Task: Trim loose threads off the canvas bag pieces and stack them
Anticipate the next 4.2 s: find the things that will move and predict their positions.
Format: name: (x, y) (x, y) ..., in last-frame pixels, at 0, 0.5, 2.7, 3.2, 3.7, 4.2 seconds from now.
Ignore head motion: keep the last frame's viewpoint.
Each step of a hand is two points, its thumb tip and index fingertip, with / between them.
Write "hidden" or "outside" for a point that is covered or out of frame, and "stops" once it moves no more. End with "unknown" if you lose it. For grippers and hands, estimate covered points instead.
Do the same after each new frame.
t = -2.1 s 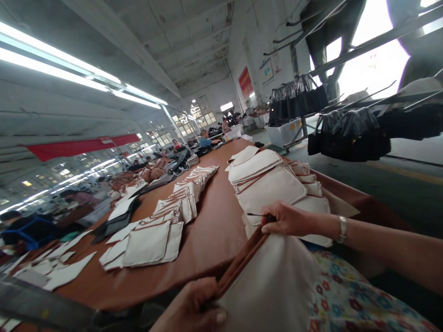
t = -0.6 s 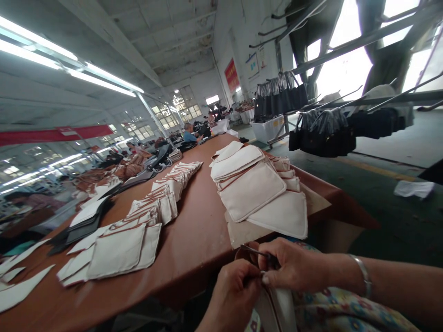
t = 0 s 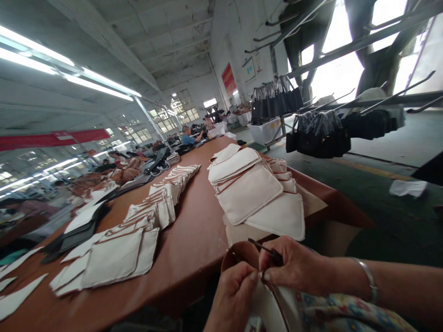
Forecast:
black thread snips: (268, 252) hidden (213, 250) (187, 187) (252, 141) (279, 147)
cream canvas bag piece with brown trim: (270, 302) (270, 310) (239, 277) (203, 221) (228, 163) (232, 165)
left hand: (257, 272)/(257, 292) (270, 281)/(261, 302) unknown
right hand: (268, 282)/(267, 278) (284, 295)/(277, 295) (206, 321)/(206, 277) (186, 200)/(191, 199) (246, 143)/(248, 149) (272, 151)/(273, 157)

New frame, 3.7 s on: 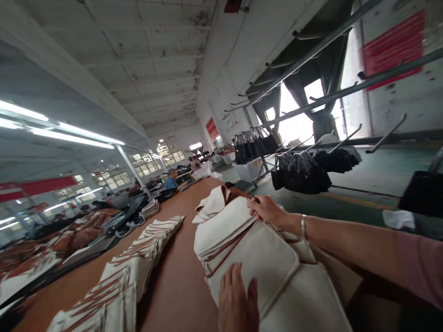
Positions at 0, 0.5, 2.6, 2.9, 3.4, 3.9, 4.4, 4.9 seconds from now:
black thread snips: (253, 198) (288, 205) outside outside outside outside outside outside
cream canvas bag piece with brown trim: (258, 267) (265, 263) outside hidden hidden hidden hidden hidden
left hand: (248, 281)/(240, 266) (257, 235)/(254, 234) unknown
right hand: (247, 201)/(250, 209) (281, 211)/(284, 219) outside unknown

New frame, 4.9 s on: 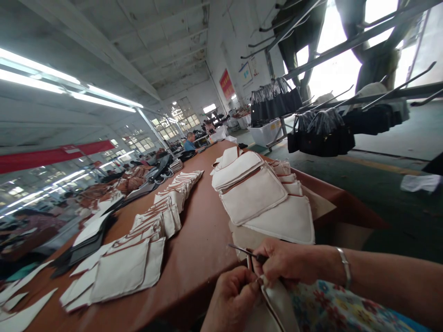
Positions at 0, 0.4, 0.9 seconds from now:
left hand: (261, 282)/(257, 295) (258, 277)/(258, 290) (256, 273)/(253, 287)
right hand: (269, 286)/(261, 280) (265, 285)/(261, 284) (264, 275)/(263, 275)

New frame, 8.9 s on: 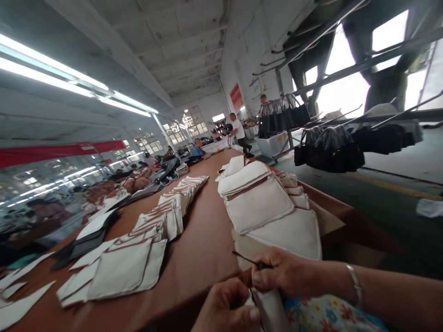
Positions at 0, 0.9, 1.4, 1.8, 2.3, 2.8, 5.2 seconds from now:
black thread snips: (253, 263) (263, 258) (267, 255) (264, 267) (267, 268) hidden (276, 182)
cream canvas bag piece with brown trim: (267, 310) (280, 316) (287, 314) (283, 323) (278, 319) (279, 327) (243, 176)
left hand: (260, 313)/(249, 311) (266, 290)/(265, 303) (255, 297)/(263, 297) (251, 289)/(257, 298) (258, 273)/(263, 298) (273, 295)/(269, 312) unknown
right hand: (255, 286)/(260, 287) (272, 295)/(271, 286) (275, 289)/(268, 288) (278, 303)/(273, 296) (276, 291)/(272, 293) (291, 316)/(281, 310) (273, 193)/(275, 189)

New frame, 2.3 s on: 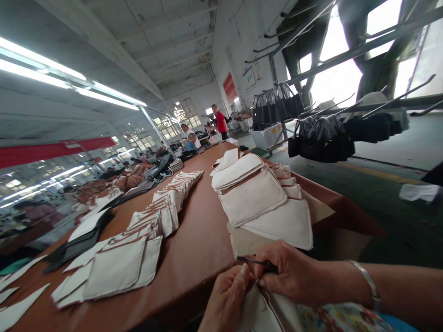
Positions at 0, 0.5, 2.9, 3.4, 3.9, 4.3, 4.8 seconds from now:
black thread snips: (259, 263) hidden (269, 175) (271, 245) (257, 252) (243, 260) (236, 261)
cream canvas bag piece with brown trim: (270, 310) (271, 317) (236, 170) stops
cream canvas bag piece with brown trim: (253, 197) (253, 197) (249, 201) (252, 241) (251, 286) (239, 312) (239, 318)
left hand: (250, 268)/(254, 291) (264, 290)/(260, 305) unknown
right hand: (267, 285)/(263, 288) (281, 310)/(272, 304) (266, 185)/(268, 182) (268, 259)/(257, 249) (269, 296)/(265, 291) (246, 286)/(239, 286) (241, 308)/(237, 295)

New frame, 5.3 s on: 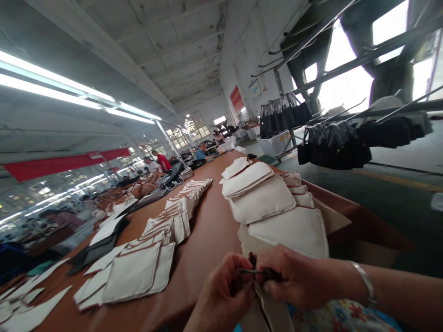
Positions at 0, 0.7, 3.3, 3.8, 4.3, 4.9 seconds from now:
black thread snips: (259, 273) (262, 266) (262, 243) (251, 263) (266, 271) (269, 255)
cream canvas bag piece with brown trim: (264, 309) (280, 317) (283, 274) (281, 296) (279, 323) (285, 309)
left hand: (260, 286)/(251, 275) (263, 292)/(261, 275) unknown
right hand: (274, 292)/(272, 290) (276, 296)/(274, 292) (269, 274)/(265, 267) (251, 284)/(246, 291) (277, 307)/(273, 297) (277, 282)/(276, 284)

